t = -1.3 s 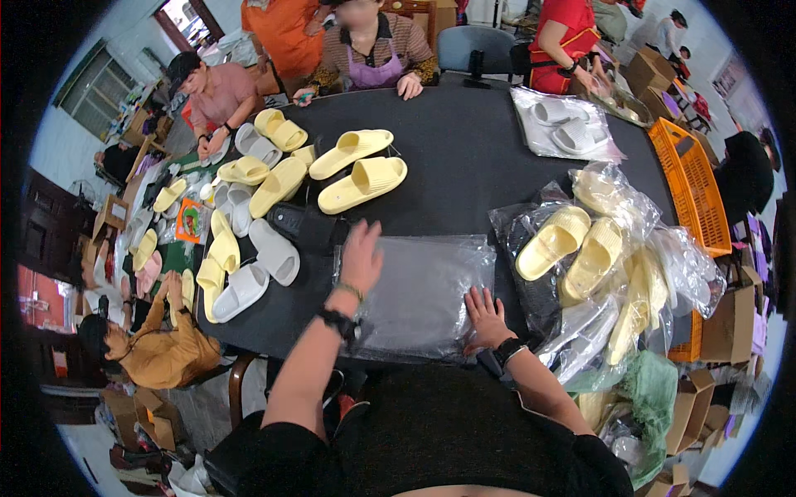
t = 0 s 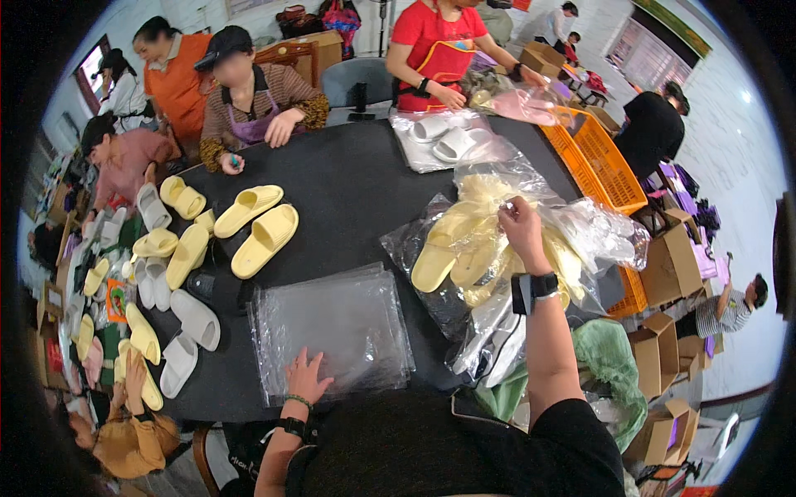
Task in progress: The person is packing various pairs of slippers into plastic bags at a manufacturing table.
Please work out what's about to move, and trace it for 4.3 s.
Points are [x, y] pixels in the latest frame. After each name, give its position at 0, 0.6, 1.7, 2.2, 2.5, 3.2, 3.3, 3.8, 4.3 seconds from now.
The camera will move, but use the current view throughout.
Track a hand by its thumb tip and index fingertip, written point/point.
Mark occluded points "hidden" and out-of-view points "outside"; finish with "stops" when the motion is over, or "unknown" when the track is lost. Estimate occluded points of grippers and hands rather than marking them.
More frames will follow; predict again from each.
pair of yellow slippers: [460, 252] [307, 340] [304, 345] [288, 340] [295, 351] [297, 352] [297, 352] [303, 350] [307, 352]
clear plastic bag: [475, 234] [333, 318] [332, 337] [319, 341] [327, 342] [327, 342] [326, 342] [331, 343] [335, 344]
left hand: [330, 381]/[320, 356] [238, 361]/[248, 359] [275, 352]/[273, 364] [244, 328]/[246, 318] [257, 354]/[253, 343] [245, 343]/[254, 345] [241, 349]/[250, 350] [299, 385]/[290, 342] [311, 355]/[318, 343]
right hand: [501, 212]/[505, 211] [393, 363]/[395, 337] [397, 352]/[403, 317] [392, 365]/[391, 323] [398, 372]/[394, 336] [402, 369]/[378, 312] stops

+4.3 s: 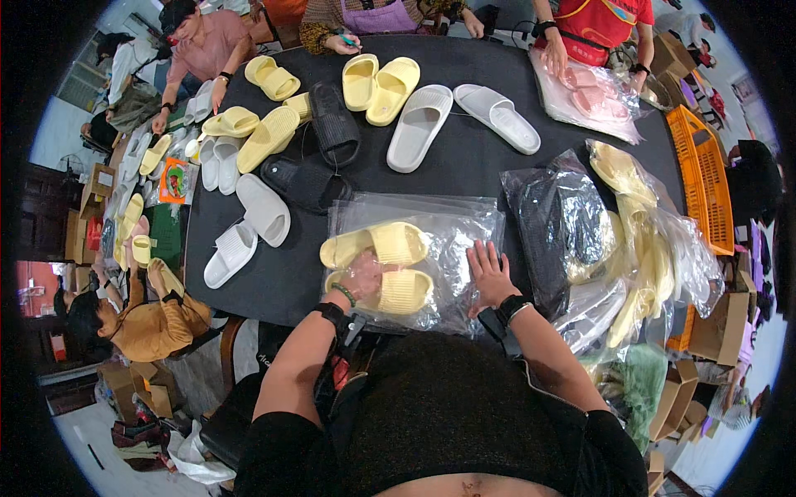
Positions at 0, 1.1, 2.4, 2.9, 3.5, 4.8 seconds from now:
pair of yellow slippers: [379, 267] [413, 261] [415, 260] [398, 264] [223, 200] [197, 236]
pair of light grey slippers: [220, 164] [220, 164] [220, 164] [220, 164] [220, 164] [208, 192]
left hand: [387, 274]/[398, 263] [411, 280]/[413, 241] [386, 259]/[383, 257] [402, 265]/[395, 261] [285, 187]/[277, 181] [230, 216]/[209, 229]

